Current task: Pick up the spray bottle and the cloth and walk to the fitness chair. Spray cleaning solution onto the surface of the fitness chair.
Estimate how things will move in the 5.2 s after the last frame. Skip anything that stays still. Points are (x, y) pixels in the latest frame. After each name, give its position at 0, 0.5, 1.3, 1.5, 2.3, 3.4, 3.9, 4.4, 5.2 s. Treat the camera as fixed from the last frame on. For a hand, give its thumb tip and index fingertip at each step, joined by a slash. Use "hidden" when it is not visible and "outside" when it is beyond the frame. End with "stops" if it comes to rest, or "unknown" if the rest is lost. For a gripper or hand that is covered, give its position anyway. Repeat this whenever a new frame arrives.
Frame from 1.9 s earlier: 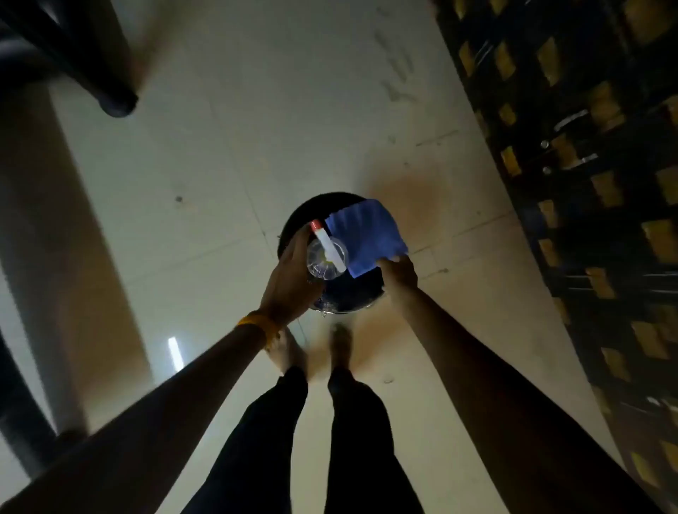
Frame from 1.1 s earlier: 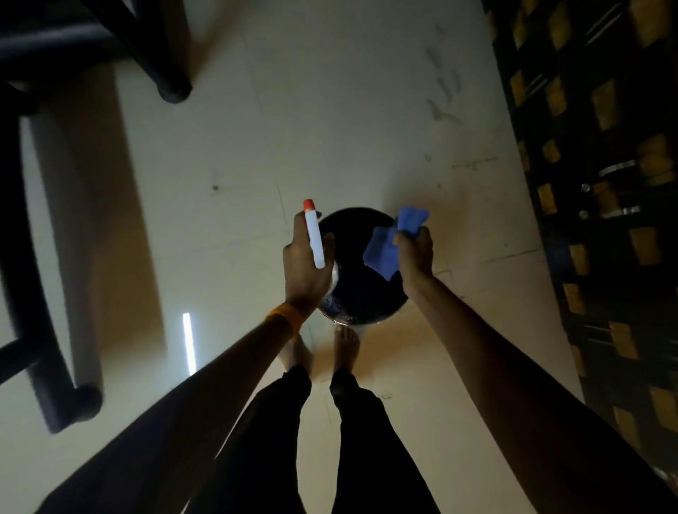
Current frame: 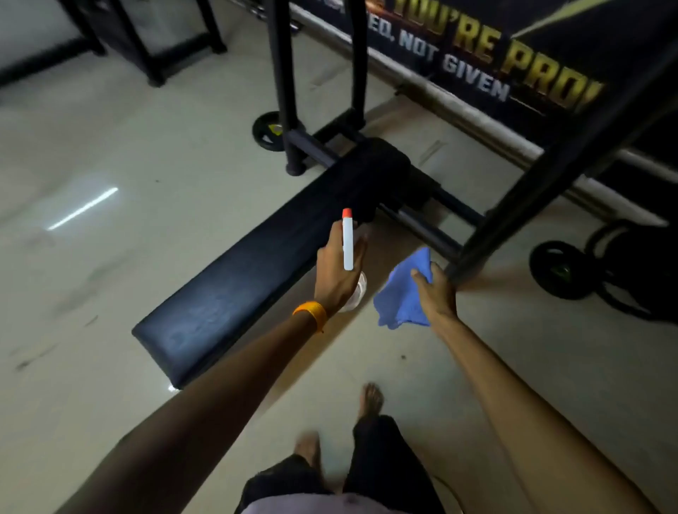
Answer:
clear spray bottle with white and red trigger head: (351, 267) (289, 230) (256, 257) (263, 268) (254, 314) (273, 315) (276, 303) (262, 275) (267, 224)
blue cleaning cloth: (403, 291) (342, 212) (279, 228) (290, 231) (284, 229) (284, 229) (284, 229) (286, 229) (298, 205)
left hand: (362, 234)/(356, 228) (287, 194)/(277, 198) (244, 235)/(238, 235) (248, 246)/(243, 250) (223, 300)/(231, 306) (247, 295)/(257, 303) (253, 281)/(263, 291) (248, 252)/(254, 258) (260, 210)/(252, 204)
right hand: (416, 273)/(415, 272) (342, 207)/(341, 199) (289, 226)/(282, 218) (306, 225)/(302, 214) (250, 289)/(231, 280) (248, 288)/(231, 269) (259, 275)/(247, 251) (270, 236)/(264, 233) (296, 194)/(298, 191)

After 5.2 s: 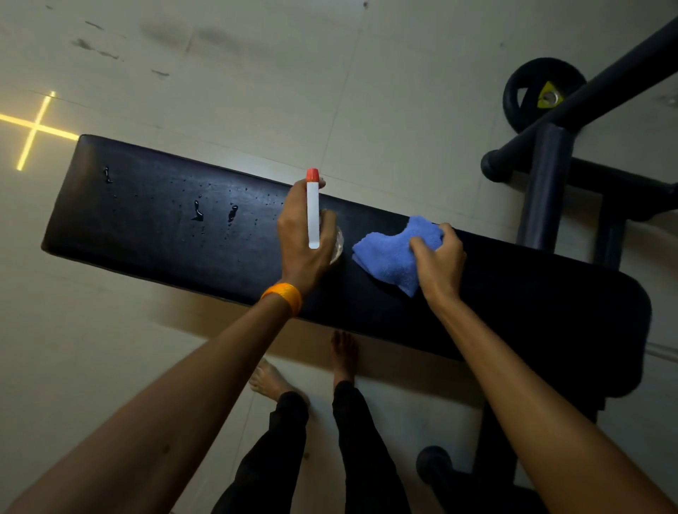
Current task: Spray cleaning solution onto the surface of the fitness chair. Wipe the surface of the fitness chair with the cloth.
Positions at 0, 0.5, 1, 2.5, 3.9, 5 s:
clear spray bottle with white and red trigger head: (319, 231) (334, 233) (335, 242) stops
blue cleaning cloth: (396, 255) (388, 262) (306, 307) (193, 192) (184, 227) (187, 221)
left hand: (324, 209)/(326, 186) (344, 249)/(315, 199) (278, 313)/(294, 317) (139, 171)/(161, 145) (111, 203)/(94, 165) (110, 202)/(92, 165)
right hand: (416, 241)/(423, 243) (399, 245)/(411, 243) (314, 284)/(320, 279) (211, 256)/(218, 255) (154, 207)/(176, 183) (159, 227)/(166, 195)

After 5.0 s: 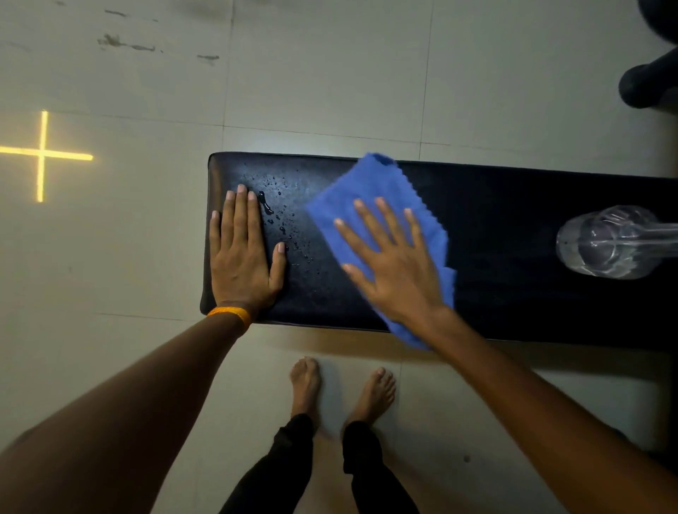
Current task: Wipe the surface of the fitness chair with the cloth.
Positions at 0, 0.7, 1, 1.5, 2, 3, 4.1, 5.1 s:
blue cleaning cloth: (383, 244) (422, 233) (412, 216) (425, 245) (349, 242) (333, 246) (337, 226) (266, 250)
left hand: (277, 238)/(245, 193) (278, 238)/(246, 192) (278, 238)/(246, 192) (280, 238)/(247, 193) (274, 235)/(245, 193) (355, 235)/(340, 190) (368, 235)/(381, 193) (308, 257)/(305, 215)
right hand: (350, 258)/(349, 214) (385, 204)/(422, 176) (378, 163)/(399, 134) (385, 222)/(414, 193) (299, 222)/(324, 184) (415, 218)/(423, 182) (409, 221)/(423, 183) (409, 220)/(423, 181)

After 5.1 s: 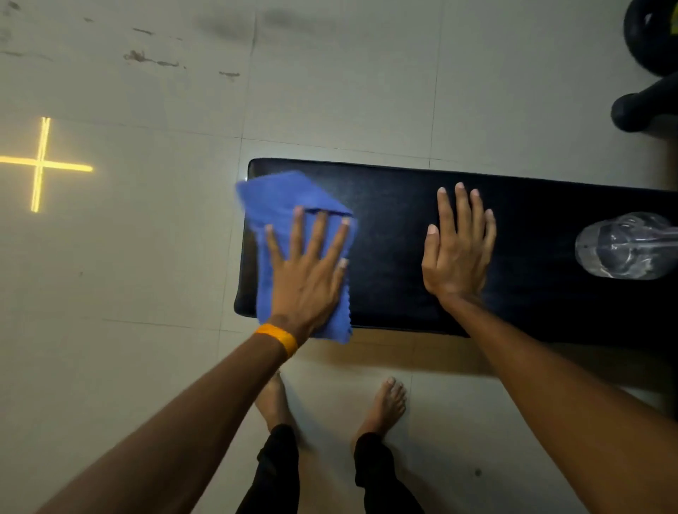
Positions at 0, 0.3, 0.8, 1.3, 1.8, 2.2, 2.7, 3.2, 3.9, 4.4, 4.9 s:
blue cleaning cloth: (302, 251) (354, 252) (346, 246) (366, 249) (420, 259) (432, 263) (501, 246) (525, 268) (473, 261) (493, 264) (495, 255)
left hand: (342, 259)/(341, 219) (379, 246)/(383, 209) (366, 216)/(358, 179) (390, 224)/(377, 185) (444, 265)/(443, 221) (367, 221)/(359, 180) (378, 222)/(371, 179) stops
right hand: (438, 225)/(452, 189) (441, 224)/(453, 190) (438, 225)/(450, 190) (469, 254)/(490, 215) (479, 253)/(497, 217) (405, 244)/(420, 205) (462, 225)/(467, 186) (497, 256)/(527, 227) (435, 260)/(440, 219) (460, 247)/(482, 208) (470, 227)/(506, 205)

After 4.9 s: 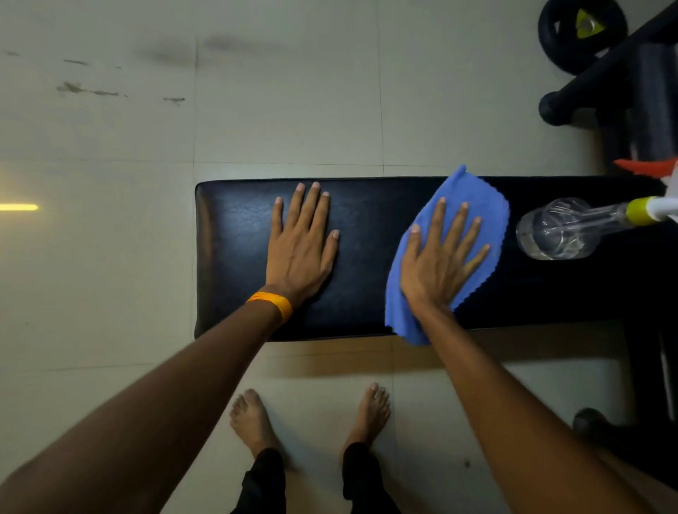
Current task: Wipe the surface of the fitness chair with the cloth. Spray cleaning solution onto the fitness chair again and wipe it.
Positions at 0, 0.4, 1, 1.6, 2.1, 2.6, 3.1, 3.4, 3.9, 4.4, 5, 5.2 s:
clear spray bottle with white and red trigger head: (593, 221) (593, 221) (593, 221) (593, 221) (593, 221) (600, 211) (648, 291) (610, 328) (666, 336) outside outside outside
blue cleaning cloth: (446, 251) (385, 243) (382, 256) (477, 264) (496, 267) (471, 264) (452, 263) (433, 265) (403, 237) stops
left hand: (333, 230)/(320, 194) (245, 238)/(233, 202) (246, 239)/(233, 204) (349, 257)/(336, 225) (490, 255)/(462, 222) (509, 251)/(484, 224) (535, 242)/(511, 208) (526, 246)/(506, 207) (567, 251)/(547, 212) outside/(671, 204) stops
right hand: (421, 227)/(450, 203) (354, 215)/(367, 180) (353, 237)/(377, 204) (457, 259)/(464, 223) (565, 265)/(567, 274) (626, 177)/(640, 180) outside/(664, 238) (613, 258)/(627, 276) outside outside outside outside

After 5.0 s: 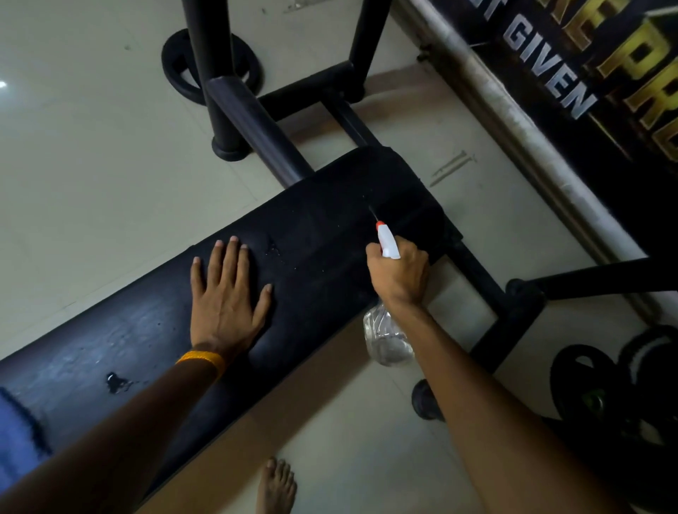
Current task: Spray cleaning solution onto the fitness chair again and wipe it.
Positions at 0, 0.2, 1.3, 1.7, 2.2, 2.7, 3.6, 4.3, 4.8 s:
clear spray bottle with white and red trigger head: (388, 302) (380, 314) outside outside outside outside outside outside hidden
blue cleaning cloth: (18, 440) (18, 440) (18, 440) (18, 440) (89, 438) (106, 440) (309, 210) (306, 238) (331, 251)
left hand: (267, 284)/(238, 249) (267, 285)/(240, 250) outside outside outside outside (204, 228)/(215, 213) (273, 282)/(272, 281) (240, 257)/(223, 231)
right hand: (379, 247)/(385, 264) (373, 266)/(376, 275) outside outside outside outside (376, 172)/(356, 174) (358, 218)/(360, 208) (314, 226)/(329, 193)

